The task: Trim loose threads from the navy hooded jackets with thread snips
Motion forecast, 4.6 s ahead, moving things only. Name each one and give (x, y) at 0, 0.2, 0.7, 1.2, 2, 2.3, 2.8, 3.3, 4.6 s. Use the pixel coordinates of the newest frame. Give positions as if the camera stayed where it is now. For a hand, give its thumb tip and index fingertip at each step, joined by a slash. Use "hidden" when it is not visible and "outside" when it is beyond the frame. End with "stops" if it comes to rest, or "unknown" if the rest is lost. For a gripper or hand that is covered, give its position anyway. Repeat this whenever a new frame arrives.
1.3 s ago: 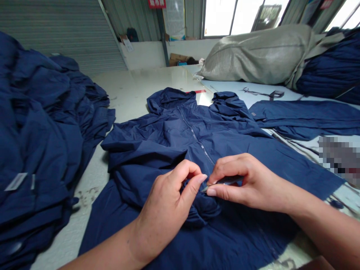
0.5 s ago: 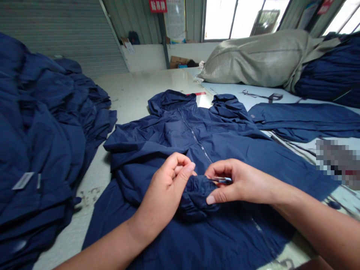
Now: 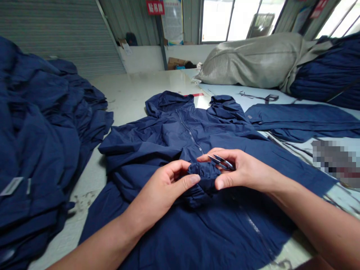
metal thread snips: (221, 162) (221, 163) (228, 169) (224, 170) (227, 154) (218, 171) (225, 162) (218, 166) (225, 152)
left hand: (203, 178)/(201, 174) (209, 186)/(207, 182) (207, 191)/(201, 189) (192, 168)/(196, 174) (208, 193)/(206, 179) (190, 163)/(199, 166) (192, 168)/(199, 163) (195, 174)/(204, 175) (176, 150)/(182, 152)
right hand: (208, 186)/(198, 166) (202, 177)/(204, 175) (210, 188)/(211, 183) (209, 196)/(216, 181) (208, 166)/(208, 163) (201, 188)/(207, 181) (203, 172)/(203, 169) (203, 192)/(209, 177) (209, 160)/(203, 162)

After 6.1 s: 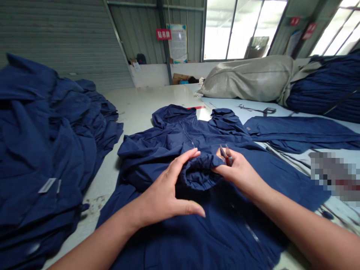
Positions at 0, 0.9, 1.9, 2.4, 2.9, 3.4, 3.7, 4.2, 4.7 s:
metal thread snips: (227, 156) (229, 154) (226, 153) (222, 160) (227, 170) (229, 164) (231, 162) (224, 174) (221, 165)
left hand: (204, 204)/(196, 153) (201, 187)/(191, 174) (185, 163)/(189, 171) (192, 166)/(195, 168) (199, 173)/(201, 169) (197, 172)/(199, 169) (201, 180)/(202, 176) (190, 167)/(190, 163) (197, 172)/(199, 171)
right hand: (207, 167)/(220, 165) (212, 160)/(221, 161) (215, 156)/(222, 171) (204, 162)/(211, 171) (203, 178)/(201, 166) (206, 169)/(207, 171) (211, 162)/(211, 169) (200, 186)/(207, 182) (202, 172)/(208, 177)

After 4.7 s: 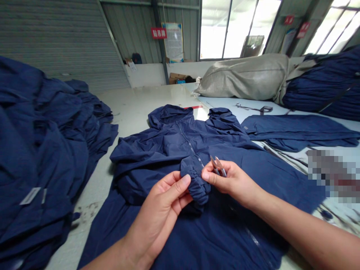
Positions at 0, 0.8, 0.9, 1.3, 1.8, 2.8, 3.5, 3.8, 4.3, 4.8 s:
metal thread snips: (219, 167) (223, 172) (224, 171) (229, 165) (224, 174) (220, 171) (214, 183) (213, 183) (214, 183) (216, 174)
left hand: (195, 176)/(196, 175) (199, 181)/(196, 178) (199, 182)/(195, 177) (201, 189)/(202, 182) (202, 189)/(200, 183) (196, 175)/(193, 178) (199, 179)/(196, 182) (201, 181)/(197, 183) (199, 182)/(196, 186) (190, 173)/(188, 178)
right hand: (199, 175)/(205, 180) (206, 180)/(213, 185) (207, 180)/(214, 185) (210, 174)/(216, 180) (202, 195)/(206, 183) (217, 174)/(202, 162) (211, 189)/(205, 182) (211, 189)/(205, 182) (211, 188)/(207, 183) (200, 186)/(203, 185)

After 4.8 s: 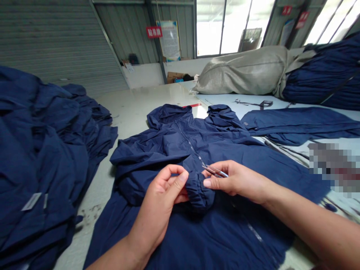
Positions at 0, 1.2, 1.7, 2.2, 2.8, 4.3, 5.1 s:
navy hooded jacket: (196, 167) (194, 175) (195, 173) (194, 189) (210, 220) (188, 178) (190, 179)
metal thread snips: (216, 172) (216, 167) (229, 161) (249, 140) (219, 193) (206, 186) (209, 181)
left hand: (190, 172)/(188, 177) (196, 182)/(197, 174) (164, 175)/(154, 195) (93, 156)/(86, 139) (179, 246)/(179, 226) (175, 197)/(173, 196) (174, 195)/(175, 192)
right hand: (199, 185)/(203, 184) (205, 189)/(202, 178) (219, 172)/(223, 171) (231, 140)/(222, 147) (199, 230)/(202, 218) (190, 199)/(188, 190) (194, 186)/(198, 188)

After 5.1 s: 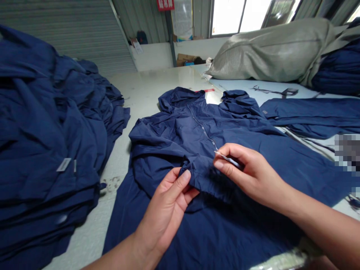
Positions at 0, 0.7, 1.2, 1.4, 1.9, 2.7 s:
metal thread snips: (229, 160) (218, 173) (218, 174) (217, 174) (218, 175) (221, 166)
left hand: (190, 172)/(192, 169) (192, 173)/(186, 168) (194, 175)/(187, 171) (194, 176)/(187, 172) (194, 176)/(189, 172) (170, 159)/(174, 159)
right hand: (213, 163)/(216, 166) (208, 181)/(210, 175) (208, 182)/(211, 177) (208, 181)/(209, 176) (208, 181)/(211, 177) (210, 187)/(209, 167)

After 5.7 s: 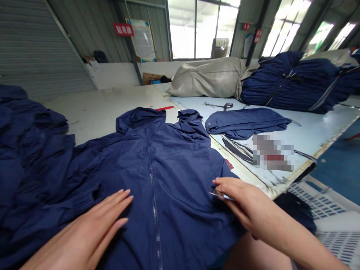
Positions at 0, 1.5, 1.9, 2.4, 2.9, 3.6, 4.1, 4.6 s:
navy hooded jacket: (157, 184) (153, 170) (155, 166) (156, 159) (150, 153) (131, 193) (119, 197) (127, 187)
metal thread snips: (222, 196) (225, 181) (221, 182) (199, 117) (199, 145) (183, 154) (162, 165) (174, 161)
left hand: (129, 225)/(137, 199) (149, 222)/(140, 174) (161, 175)/(158, 153) (156, 168)/(154, 154) (147, 149)/(154, 146) (143, 171)/(139, 169) (111, 188)/(111, 192) (104, 186)/(105, 194)
right hand: (226, 199)/(214, 196) (227, 180)/(209, 170) (224, 179)/(205, 172) (194, 120)/(195, 120) (187, 144)/(174, 143) (153, 169)/(161, 160) (137, 179)/(149, 177) (152, 168)/(163, 175)

